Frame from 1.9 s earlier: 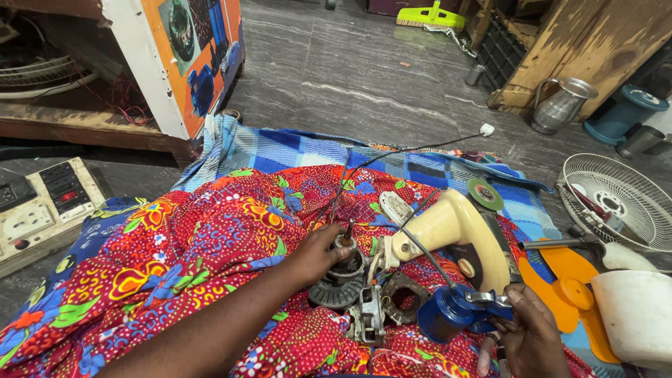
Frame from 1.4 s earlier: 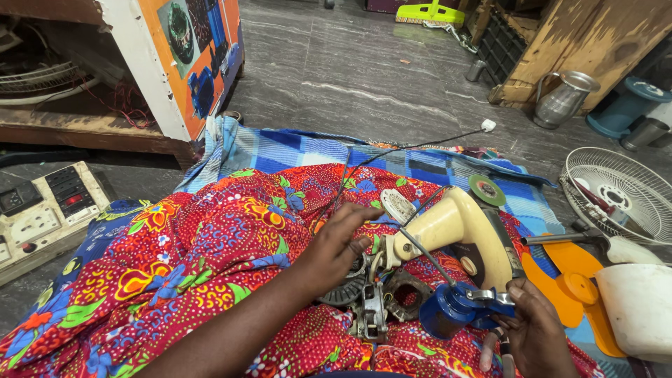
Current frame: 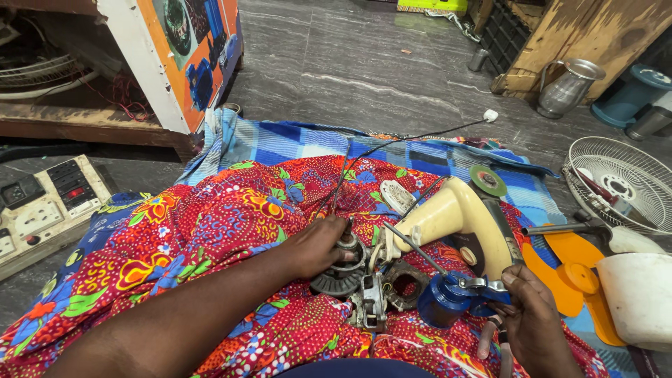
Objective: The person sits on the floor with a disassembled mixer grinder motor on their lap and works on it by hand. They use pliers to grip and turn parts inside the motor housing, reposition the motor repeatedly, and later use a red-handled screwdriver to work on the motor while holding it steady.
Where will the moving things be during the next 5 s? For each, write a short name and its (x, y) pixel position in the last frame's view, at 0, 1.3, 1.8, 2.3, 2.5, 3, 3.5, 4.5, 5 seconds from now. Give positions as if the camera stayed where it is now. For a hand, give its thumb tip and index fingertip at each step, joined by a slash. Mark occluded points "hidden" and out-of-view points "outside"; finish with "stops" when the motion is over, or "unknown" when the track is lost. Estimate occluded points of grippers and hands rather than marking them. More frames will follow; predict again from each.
blue pump oil can: (447, 298) (459, 304) (462, 284) (459, 278) (460, 278) (458, 280) (456, 283) (472, 286) (465, 285)
left hand: (349, 255)/(340, 235) (349, 231)/(346, 213) (349, 230)/(345, 215) (351, 232)/(348, 213) (351, 233)/(348, 212) (351, 233)/(348, 212) (351, 234)/(347, 214) (343, 258)/(341, 230) (348, 261)/(336, 211)
right hand: (510, 281)/(495, 279) (487, 259)/(494, 271) (468, 233)/(483, 241) (456, 227)/(474, 234) (456, 227)/(476, 233) (461, 226)/(476, 230) (459, 228)/(475, 234) (525, 241)/(519, 243) (537, 248)/(529, 256)

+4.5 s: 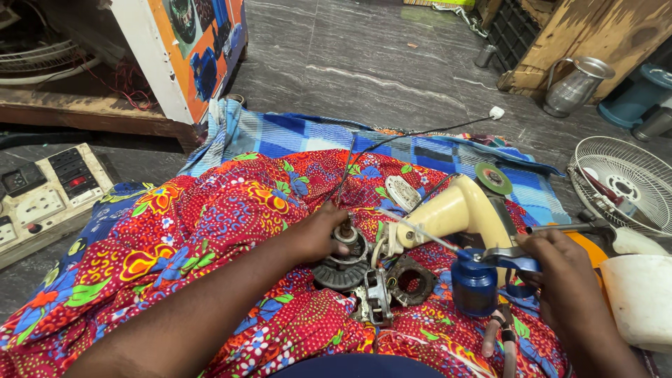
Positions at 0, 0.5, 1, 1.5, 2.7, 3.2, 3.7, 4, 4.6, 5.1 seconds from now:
blue pump oil can: (475, 283) (468, 282) (457, 284) (455, 287) (453, 298) (466, 304) (469, 304) (472, 305) (470, 305) (488, 310)
motor rotor in ribbed metal housing: (342, 260) (343, 260) (342, 260) (343, 260) (339, 241) stops
round metal motor end cover: (376, 298) (376, 298) (376, 298) (376, 298) (374, 295) (372, 289) (383, 282) (383, 279) (376, 278) (384, 259)
left hand: (345, 253)/(344, 225) (351, 256)/(339, 206) (353, 260)/(356, 199) (346, 258)/(331, 205) (379, 290)/(354, 292) (367, 276)/(349, 282) (381, 262)/(366, 268) (379, 256)/(364, 264) (380, 297)/(359, 269) (382, 260)/(369, 236)
right hand: (530, 240)/(523, 242) (541, 247)/(533, 255) (517, 246)/(517, 253) (516, 252)/(513, 255) (524, 286)/(512, 288) (533, 282)/(532, 286) (544, 287)/(536, 288) (552, 292)/(541, 299) (551, 296)/(540, 299) (567, 290)/(561, 291)

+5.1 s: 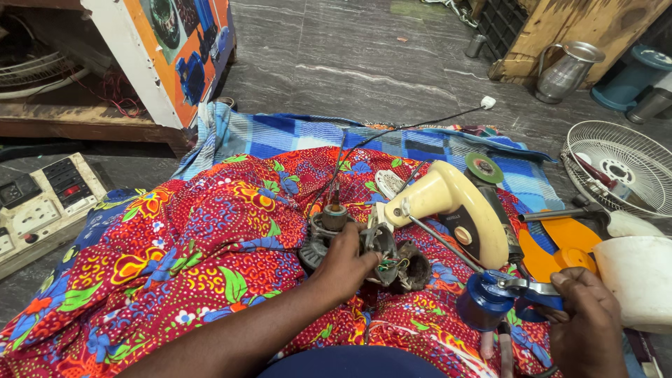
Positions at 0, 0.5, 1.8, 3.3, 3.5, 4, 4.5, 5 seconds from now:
blue pump oil can: (485, 300) (480, 299) (467, 293) stops
round metal motor end cover: (379, 254) (371, 240) stops
left hand: (376, 255)/(364, 231) (364, 227)/(362, 215) stops
right hand: (563, 276)/(557, 277) (545, 270)/(537, 273) (493, 242)/(497, 252) (495, 246)/(500, 258) (491, 245)/(502, 254) stops

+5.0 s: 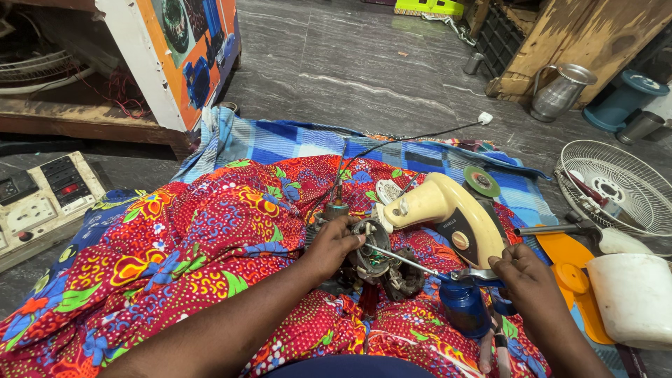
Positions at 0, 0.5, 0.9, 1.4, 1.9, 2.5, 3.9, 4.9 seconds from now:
blue pump oil can: (464, 305) (464, 305) (464, 305) (464, 305) (463, 305) (465, 305) (552, 281) (549, 280)
round metal motor end cover: (371, 250) (369, 250) (368, 248) (367, 247) (366, 246) (367, 246) (368, 259) (349, 265)
left hand: (362, 238)/(360, 225) (360, 236)/(360, 224) (359, 233)/(361, 223) (359, 232)/(359, 221) (357, 231)/(358, 219) (358, 231)/(357, 220) (363, 255)/(361, 234) (339, 265)/(341, 240)
right hand: (491, 258)/(501, 268) (492, 258)/(498, 269) (491, 259)/(492, 267) (488, 259)/(493, 270) (487, 258)/(495, 270) (489, 259)/(495, 272) (667, 321)/(633, 304) (598, 296)/(597, 301)

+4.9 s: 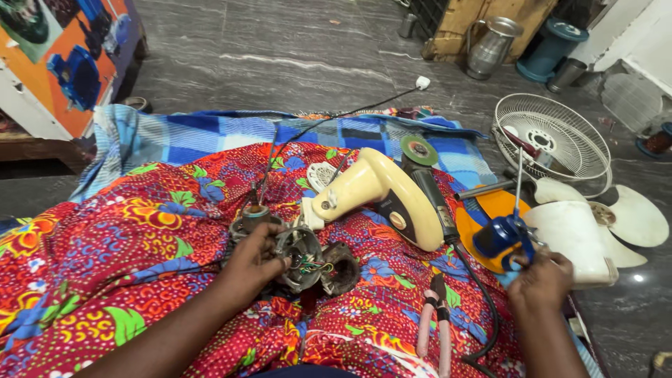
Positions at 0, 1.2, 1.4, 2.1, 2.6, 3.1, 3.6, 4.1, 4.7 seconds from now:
blue pump oil can: (499, 237) (486, 242) stops
motor rotor in ribbed metal housing: (251, 225) (251, 225) (251, 225) (251, 225) (251, 225) (251, 225) (251, 225) (251, 225) (265, 258)
round metal motor end cover: (299, 258) (316, 256) (320, 256) (341, 275) (346, 324) (346, 324) (337, 309) (346, 307) (378, 291)
dark motor stator with windings: (338, 269) (346, 269) (347, 264) (356, 233) (276, 275) (277, 274) (273, 257) (285, 246) (354, 230)
left hand: (287, 262)/(287, 234) (307, 259)/(302, 234) (310, 260)/(305, 234) (324, 269)/(321, 275) (342, 295)/(322, 239) (343, 282)/(313, 251) (321, 260)/(301, 236) (313, 252)/(316, 226) (291, 215)/(258, 182)
right hand: (545, 245)/(544, 249) (355, 277)/(365, 253) (361, 265)/(367, 249) (390, 228)/(393, 196) (350, 272)/(345, 261) (341, 260)/(326, 228) (331, 297)/(351, 237) (323, 262)/(344, 225) (408, 221)/(386, 204)

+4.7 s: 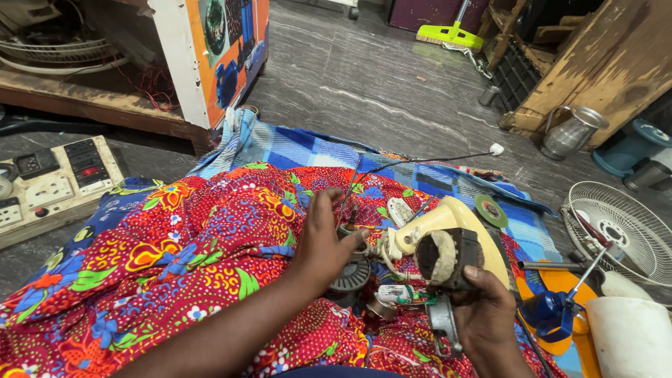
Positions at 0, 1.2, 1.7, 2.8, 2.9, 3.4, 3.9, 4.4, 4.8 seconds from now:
motor rotor in ribbed metal housing: (350, 265) (346, 287) (341, 291) (349, 293) (344, 289) (332, 286) stops
round metal motor end cover: (443, 323) (451, 308) (349, 324) stops
dark motor stator with windings: (449, 259) (382, 256) (364, 258) (362, 259) (363, 259) (360, 261) (361, 266) stops
left hand: (363, 235)/(341, 199) (340, 287)/(352, 256) (349, 275)/(347, 245) (339, 300)/(342, 246) (338, 297)/(342, 247) (335, 255)/(342, 244) (345, 251)/(338, 244) (345, 249)/(334, 255) (343, 254)/(333, 258)
right hand: (471, 270)/(449, 249) (368, 285)/(400, 259) (347, 280)/(393, 265) (350, 274)/(387, 270) (352, 270)/(388, 250) (350, 276)/(365, 253) (350, 285)/(364, 253) (348, 279)/(367, 257) (345, 281)/(359, 259)

